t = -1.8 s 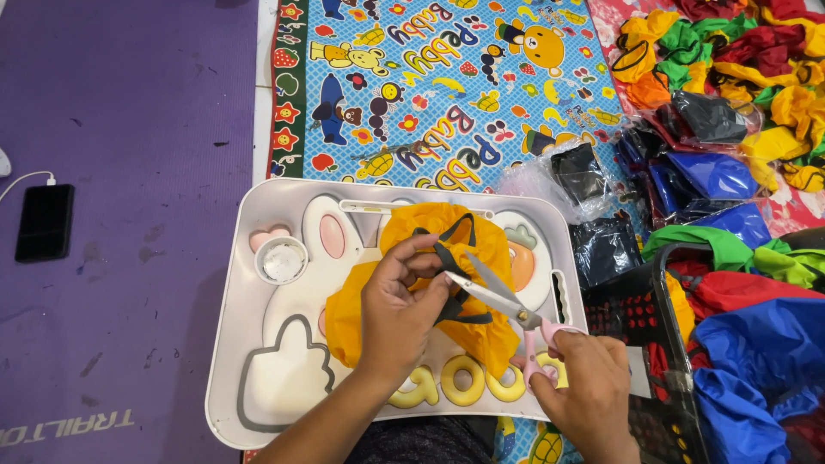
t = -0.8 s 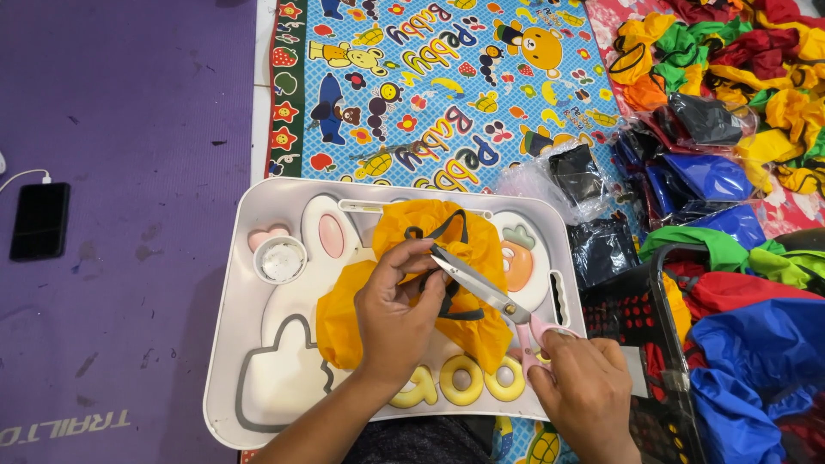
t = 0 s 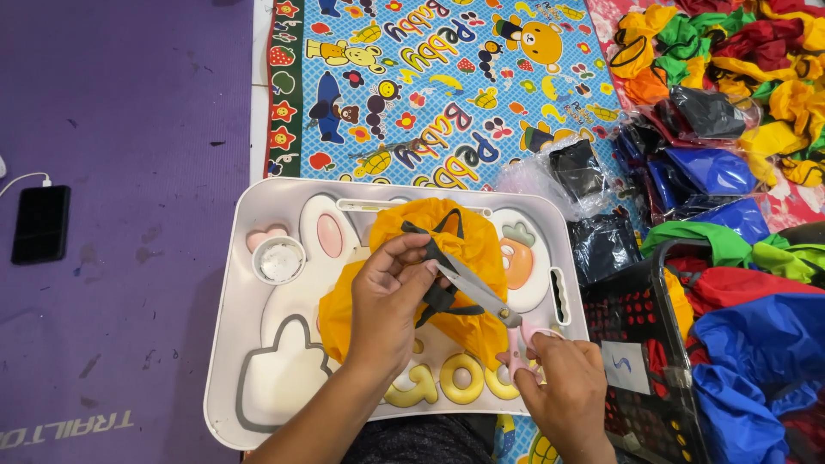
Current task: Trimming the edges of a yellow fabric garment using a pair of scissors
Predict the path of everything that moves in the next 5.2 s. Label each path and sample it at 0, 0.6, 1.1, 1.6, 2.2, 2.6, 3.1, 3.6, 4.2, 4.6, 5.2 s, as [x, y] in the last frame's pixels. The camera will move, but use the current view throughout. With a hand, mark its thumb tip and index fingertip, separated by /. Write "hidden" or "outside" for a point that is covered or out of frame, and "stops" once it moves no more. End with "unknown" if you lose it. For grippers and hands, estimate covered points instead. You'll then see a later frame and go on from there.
yellow fabric garment with dark trim: [432, 275] [427, 275] [429, 264] [419, 294] [422, 302] [417, 297] [426, 323] [427, 323] [432, 316] [442, 317] [440, 315]
pink-handled scissors: [508, 316] [573, 308] [553, 325] [547, 327] [542, 328] [565, 332] [565, 332] [565, 332] [565, 332] [545, 332] [552, 332]
left hand: [434, 267]/[428, 238] [417, 243]/[421, 216] [424, 262]/[439, 202] [433, 272]/[449, 235] [435, 282]/[452, 268] [452, 321]/[467, 297] [409, 291]/[416, 294] [417, 285]/[417, 270] [453, 297]/[442, 258] [452, 290]/[427, 236] [438, 269]/[432, 252]
right hand: [519, 366]/[530, 342] [550, 357]/[568, 333] [549, 371]/[570, 361] [553, 376]/[564, 373] [547, 386]/[564, 370] [477, 325]/[487, 297] [510, 287]/[506, 303] [479, 302]/[484, 294] [469, 324]/[481, 309] [556, 375]/[566, 369] [564, 389]/[573, 378]

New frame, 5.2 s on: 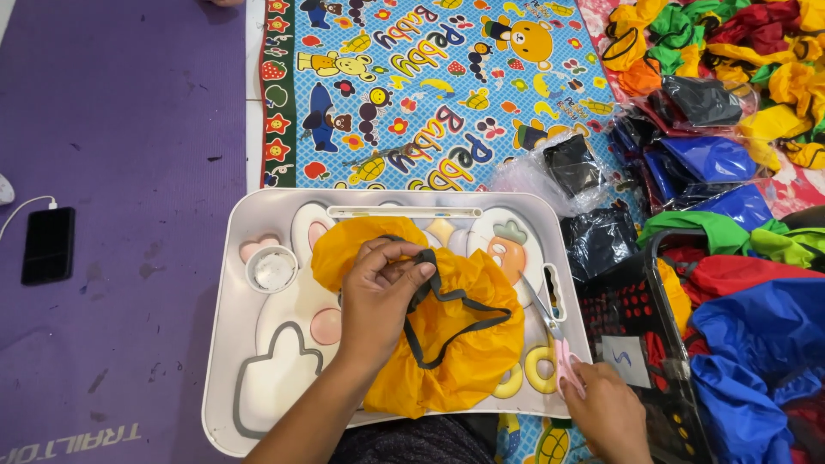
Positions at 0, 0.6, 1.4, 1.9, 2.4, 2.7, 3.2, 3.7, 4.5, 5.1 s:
yellow fabric garment with dark trim: [432, 316] [430, 318] [425, 318] [431, 322] [431, 318] [429, 318] [427, 315] [429, 316] [429, 311] [342, 266]
pink-handled scissors: [554, 329] [506, 316] [492, 316] [490, 319] [539, 313] [497, 325] [497, 317] [511, 319] [492, 317] [616, 324]
left hand: [428, 270]/[422, 253] [425, 271]/[423, 261] [422, 275]/[418, 262] [422, 272]/[419, 257] [413, 273]/[421, 243] [411, 268]/[415, 245] [403, 265]/[411, 246] [402, 265]/[408, 246] [403, 268]/[406, 247] [372, 237]/[366, 230]
right hand: [570, 386]/[579, 374] [508, 388]/[520, 344] [517, 379]/[520, 345] [509, 382]/[515, 348] [517, 382]/[542, 343] [507, 385]/[519, 353] [520, 374]/[526, 343] [522, 379]/[532, 345] [517, 371]/[517, 341] [598, 382]/[613, 369]

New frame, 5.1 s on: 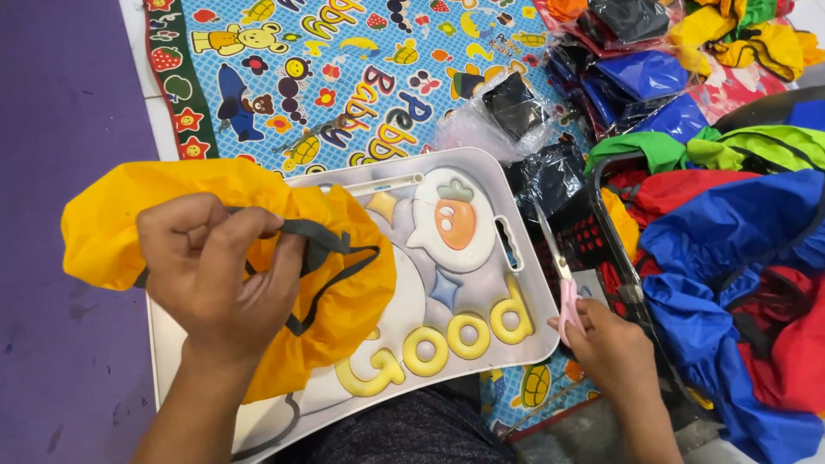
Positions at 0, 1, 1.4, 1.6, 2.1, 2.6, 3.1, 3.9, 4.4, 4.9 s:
yellow fabric garment with dark trim: [251, 264] [357, 290] [353, 291] [346, 289] [339, 279] [364, 295] [357, 312] [326, 269] [349, 299] [349, 299]
pink-handled scissors: [563, 271] [503, 278] [484, 309] stops
left hand: [284, 225]/[269, 220] [334, 270]/[290, 228] [391, 303]/[349, 266] [373, 310]/[356, 279] [252, 295]/[250, 264] [280, 274]/[276, 270] [241, 274]/[257, 279] [105, 201]/[74, 213] [318, 287]/[320, 276] [246, 267]/[266, 288]
right hand: [561, 326]/[574, 310] [520, 320]/[525, 311] [451, 305]/[459, 277] [408, 297]/[417, 275] [464, 263]/[471, 262] [443, 245]/[438, 258] [439, 239]/[436, 250] [467, 234]/[470, 235] [402, 278]/[401, 254] [464, 254]/[454, 271]

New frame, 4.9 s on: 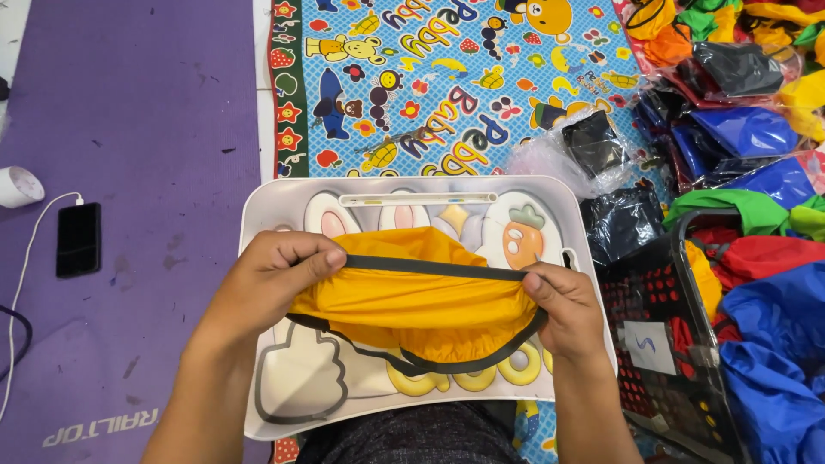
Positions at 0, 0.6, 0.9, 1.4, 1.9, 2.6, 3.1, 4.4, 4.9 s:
yellow fabric garment with dark trim: [415, 299] [419, 298] [412, 288] [419, 297] [409, 297] [433, 293] [434, 299] [431, 293] [428, 292]
left hand: [334, 253]/[346, 275] [390, 306]/[412, 290] [401, 302]/[411, 298] [338, 286]/[329, 313] [376, 299]/[370, 299] [403, 319]/[398, 299] [447, 363]/[431, 301] [439, 315]/[442, 302] [438, 312]/[440, 301]
right hand: [531, 275]/[518, 290] [486, 297]/[491, 269] [482, 298]/[487, 296] [553, 296]/[559, 311] [515, 300]/[518, 296] [523, 296]/[528, 295] [513, 298]/[522, 298] [471, 305]/[466, 295] [453, 312]/[451, 299]

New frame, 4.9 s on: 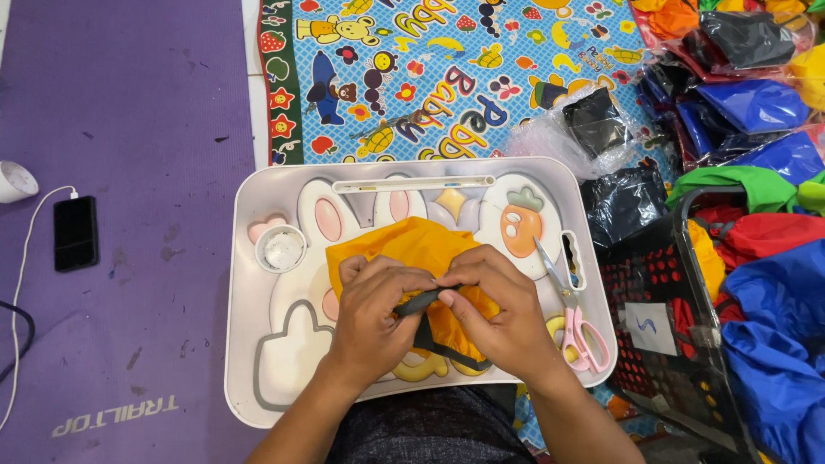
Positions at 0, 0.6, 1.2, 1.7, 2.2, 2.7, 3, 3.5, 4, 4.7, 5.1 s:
pink-handled scissors: [566, 295] [566, 295] [566, 297] [592, 303] [495, 331] [491, 339] [488, 340] [493, 333] [491, 335] [503, 332] [502, 338]
left hand: [430, 301]/[432, 290] [427, 293]/[424, 275] [417, 277]/[414, 259] [410, 269]/[413, 259] [413, 291]/[412, 270] [413, 303]/[417, 283] [411, 304]/[414, 283] [411, 305]/[411, 278] [405, 306]/[410, 277] [406, 302]/[407, 278] [402, 303]/[403, 286]
right hand: [446, 301]/[442, 288] [574, 304]/[582, 293] [578, 351]/[588, 336] [606, 360]/[595, 340] [521, 394]/[517, 360] [522, 405]/[519, 359] [524, 401]/[517, 357] [525, 389]/[515, 366] [531, 395]/[520, 359] [547, 388]/[537, 349] [542, 396]/[532, 360]

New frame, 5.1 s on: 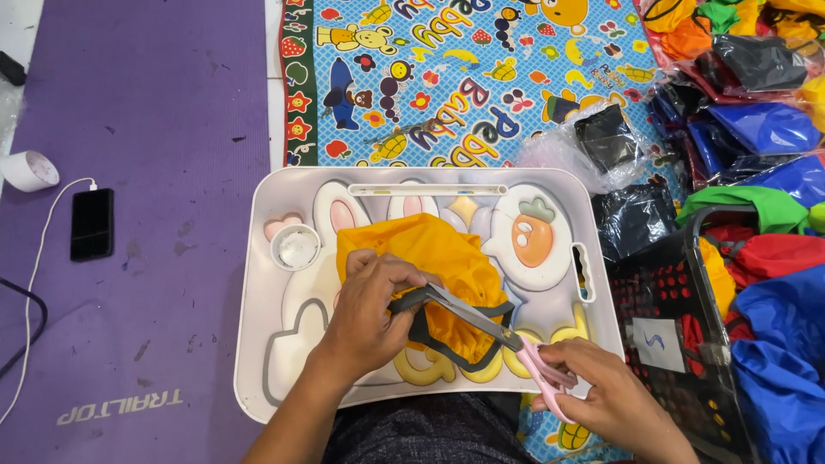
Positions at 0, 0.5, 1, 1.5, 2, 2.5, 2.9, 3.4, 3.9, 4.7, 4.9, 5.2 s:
yellow fabric garment with dark trim: [428, 284] [426, 282] [421, 281] [419, 280] [416, 279] [406, 276] [399, 265] stops
left hand: [414, 302]/[416, 284] [414, 298]/[416, 282] [409, 290]/[415, 283] [413, 289]/[416, 277] [423, 281]/[414, 287] [416, 278]/[413, 291] [410, 269]/[413, 281] [404, 269]/[411, 280] [406, 270]/[408, 278] [406, 275]/[406, 292] [406, 276]/[407, 293] [404, 282]/[402, 301]
right hand: [548, 401]/[538, 366] [536, 401]/[542, 364] [549, 409]/[543, 369] [536, 416]/[550, 362] [550, 403]/[557, 366] [550, 397]/[558, 368] [533, 391]/[543, 360] [524, 383]/[537, 354] [516, 384]/[533, 356] [544, 384]/[548, 353] stops

